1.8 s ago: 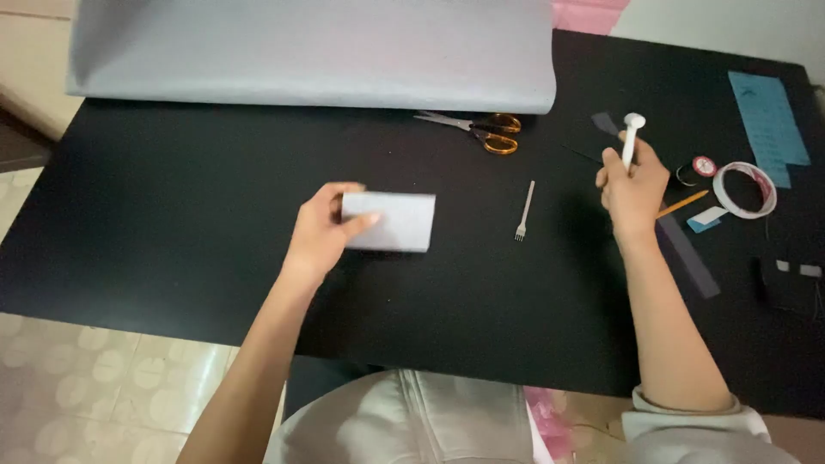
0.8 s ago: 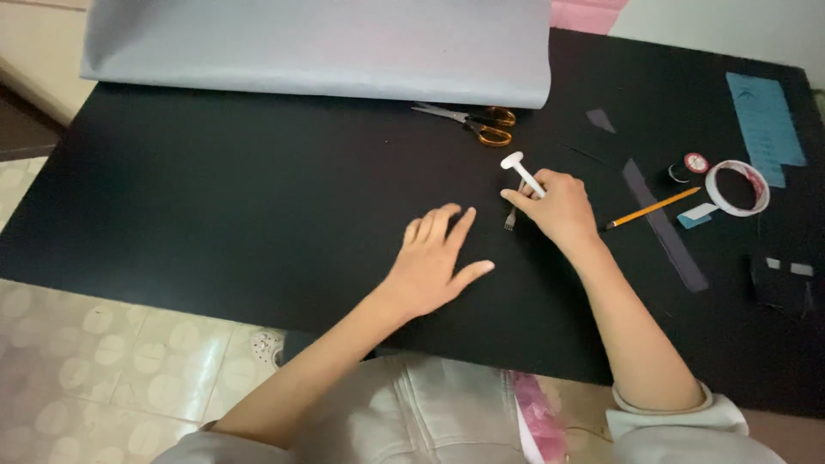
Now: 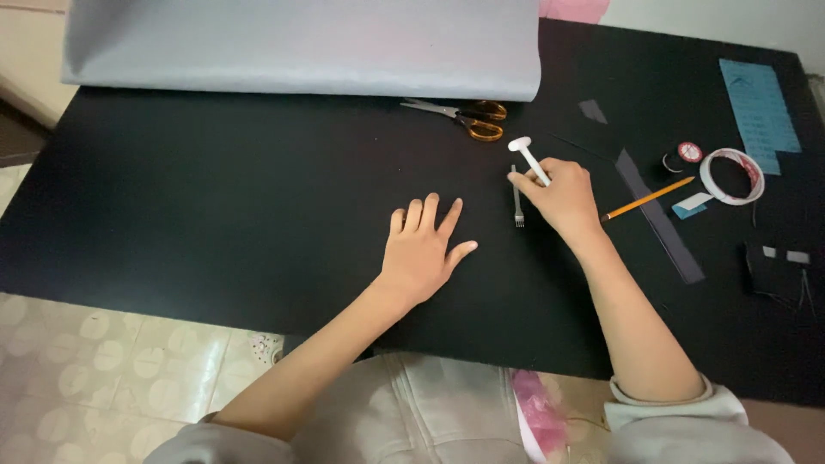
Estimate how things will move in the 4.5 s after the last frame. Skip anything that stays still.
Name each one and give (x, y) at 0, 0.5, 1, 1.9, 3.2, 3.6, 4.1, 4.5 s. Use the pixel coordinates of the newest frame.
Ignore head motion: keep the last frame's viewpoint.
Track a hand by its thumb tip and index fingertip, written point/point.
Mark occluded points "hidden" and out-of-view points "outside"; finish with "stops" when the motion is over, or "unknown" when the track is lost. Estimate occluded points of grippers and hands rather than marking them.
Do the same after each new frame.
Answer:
white plastic mallet: (531, 160) (541, 152) (585, 130) (604, 143) (553, 145) (507, 157) (495, 162) (494, 161)
metal pronged leather punch: (517, 197) (526, 185) (552, 156) (571, 165) (516, 182) (484, 188) stops
left hand: (473, 244)/(457, 205) (470, 236)/(463, 203) (476, 205)/(474, 188) (464, 200)/(468, 197) (468, 204)/(471, 194) stops
right hand: (514, 180)/(526, 182) (524, 175)/(533, 179) (549, 144)/(555, 127) (595, 135)/(578, 143) (535, 153)/(522, 167) (491, 167)/(491, 174) (484, 175)/(487, 181) (481, 175)/(486, 181)

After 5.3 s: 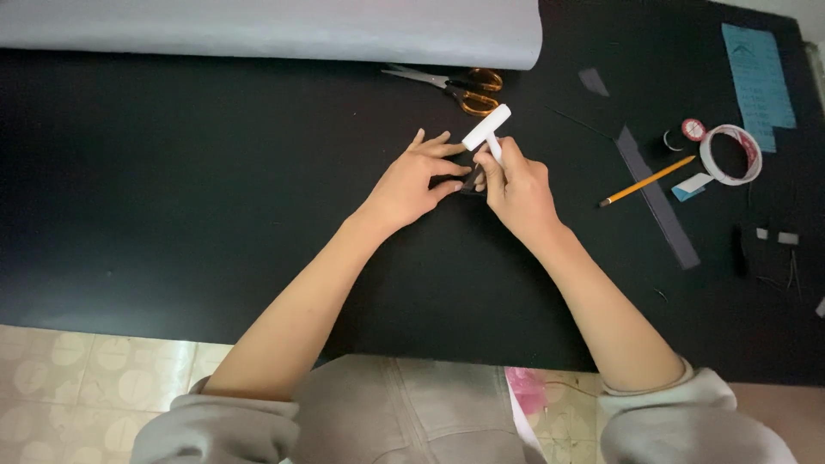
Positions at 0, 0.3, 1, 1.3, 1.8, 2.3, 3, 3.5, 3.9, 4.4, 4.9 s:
white plastic mallet: (492, 140) (493, 138) (485, 149) (481, 151) (479, 151) (533, 121) (527, 124) (523, 134) (544, 128) (529, 137) (508, 152)
right hand: (479, 156)/(482, 162) (479, 156)/(481, 162) (475, 165)/(480, 165) (474, 163)/(479, 162) (474, 162)/(482, 172) (528, 135)/(515, 127) (504, 126)/(517, 134) (495, 152)/(516, 165) (515, 134)/(533, 149) (504, 149)/(524, 167) (503, 165)/(506, 191)

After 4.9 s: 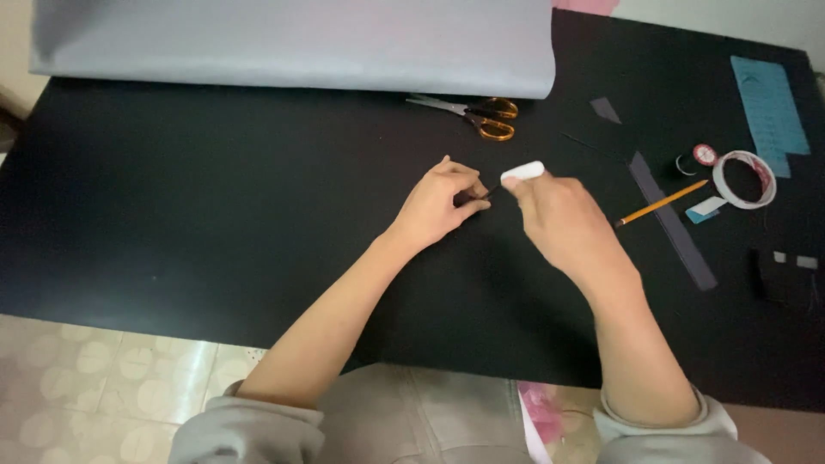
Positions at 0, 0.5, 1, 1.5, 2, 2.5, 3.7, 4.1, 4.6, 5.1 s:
white plastic mallet: (525, 174) (570, 154) (545, 162) (530, 171) (498, 184) (496, 187) (491, 193) (524, 170) (516, 174) (487, 199)
left hand: (487, 207)/(486, 198) (488, 206)/(487, 200) (489, 205)/(486, 201) (488, 207)/(488, 201) (488, 204)/(486, 191) (478, 225)/(489, 183) (469, 210)/(487, 186) (479, 200)/(486, 186) stops
right hand: (519, 186)/(522, 210) (558, 155)/(552, 176) (537, 178)/(544, 192) (518, 184)/(531, 212) (474, 187)/(492, 193) (482, 183)/(493, 196) (487, 189)/(485, 195) (512, 170)/(507, 193) (506, 173)/(511, 202) (485, 194)/(485, 210)

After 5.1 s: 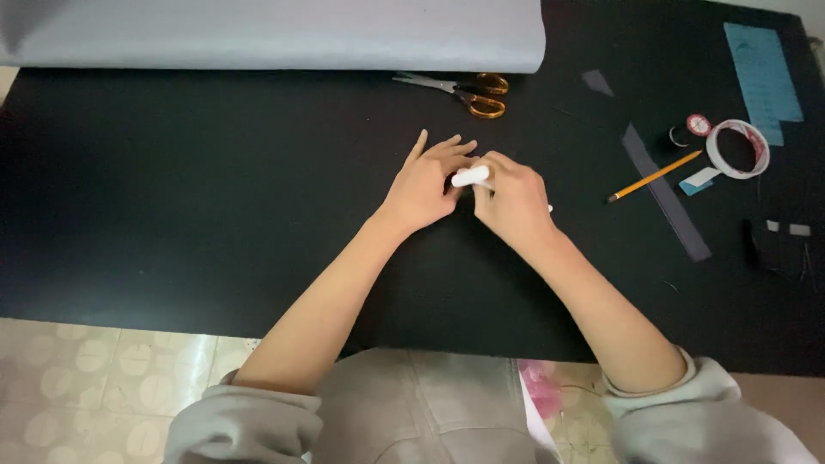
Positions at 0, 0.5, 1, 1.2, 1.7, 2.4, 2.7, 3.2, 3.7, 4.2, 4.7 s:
white plastic mallet: (477, 179) (486, 171) (522, 160) (508, 171) (506, 161) (544, 164) (519, 190) (505, 209) (476, 154) (484, 149) (502, 144)
metal pronged leather punch: (479, 174) (480, 174) (481, 174) (476, 174) (474, 171) (492, 169) (484, 175) (498, 187) (469, 168) (473, 167) (484, 161)
left hand: (465, 182)/(475, 167) (469, 185)/(476, 174) (477, 184)/(475, 181) (476, 185)/(474, 181) (459, 175)/(475, 163) (465, 172)/(476, 159) (463, 173)/(475, 160) (465, 173)/(478, 146) (466, 176)/(472, 153) (466, 176)/(474, 159) (481, 171)/(482, 160)
right hand: (475, 173)/(476, 190) (481, 167)/(478, 186) (490, 150)/(491, 142) (492, 150)/(484, 166) (496, 151)/(481, 157) (526, 160)/(509, 166) (504, 170)/(496, 168) (487, 191)/(491, 181) (481, 166)/(480, 157) (483, 154)/(491, 162) (490, 152)/(487, 153)

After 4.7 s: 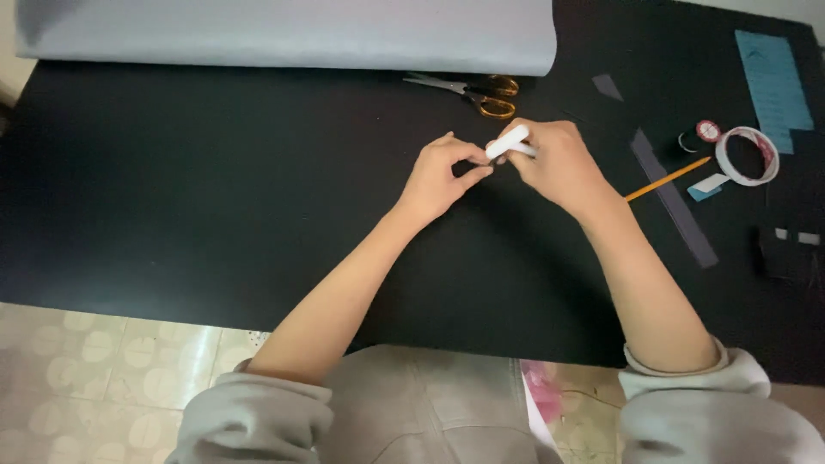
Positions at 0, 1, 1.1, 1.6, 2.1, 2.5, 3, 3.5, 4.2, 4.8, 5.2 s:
white plastic mallet: (514, 144) (535, 117) (562, 119) (536, 115) (520, 129) (564, 116) (594, 108) (555, 119) (556, 124) (559, 113) (512, 148)
metal pronged leather punch: (495, 161) (484, 147) (483, 146) (483, 148) (484, 145) (483, 151) stops
right hand: (502, 153)/(499, 153) (545, 143)/(541, 118) (565, 141)/(563, 113) (558, 160)/(542, 156) (542, 170)/(538, 170) (568, 167)/(556, 164) (588, 159)/(570, 159) (570, 170)/(560, 179) (551, 181)/(555, 190) (557, 172)/(562, 184) (534, 188)/(549, 207)

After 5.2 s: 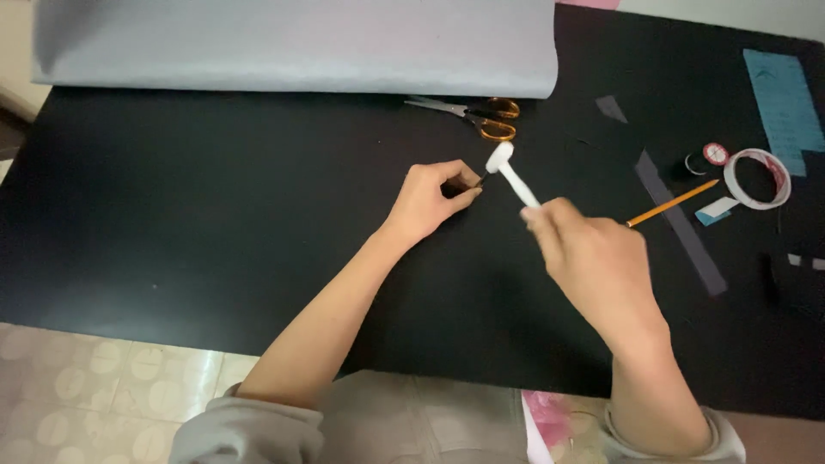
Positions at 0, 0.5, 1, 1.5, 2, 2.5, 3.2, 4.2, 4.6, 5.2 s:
white plastic mallet: (512, 177) (594, 126) (508, 156) (476, 181) (486, 171) (536, 161) (477, 196) (491, 188) (492, 196) (515, 137)
metal pronged leather punch: (485, 178) (487, 179) (493, 188) (500, 189) (507, 190) (513, 191) (493, 181) (504, 177) (507, 181) (480, 170)
left hand: (480, 191)/(483, 185) (481, 192)/(485, 186) (488, 193)/(494, 188) (474, 200)/(480, 189) (478, 202)/(488, 190) (477, 200)/(491, 187) (478, 201)/(486, 197) (482, 193)/(490, 177) (501, 206)/(494, 194) (476, 191)/(472, 187)
right hand: (534, 218)/(550, 236) (584, 177)/(567, 170) (503, 172)/(512, 192) (491, 196)/(494, 199) (498, 190)/(509, 205) (513, 180)/(521, 188) (495, 193)/(500, 186) (496, 190)/(512, 190) (499, 197)/(510, 192) (535, 191)/(522, 153)

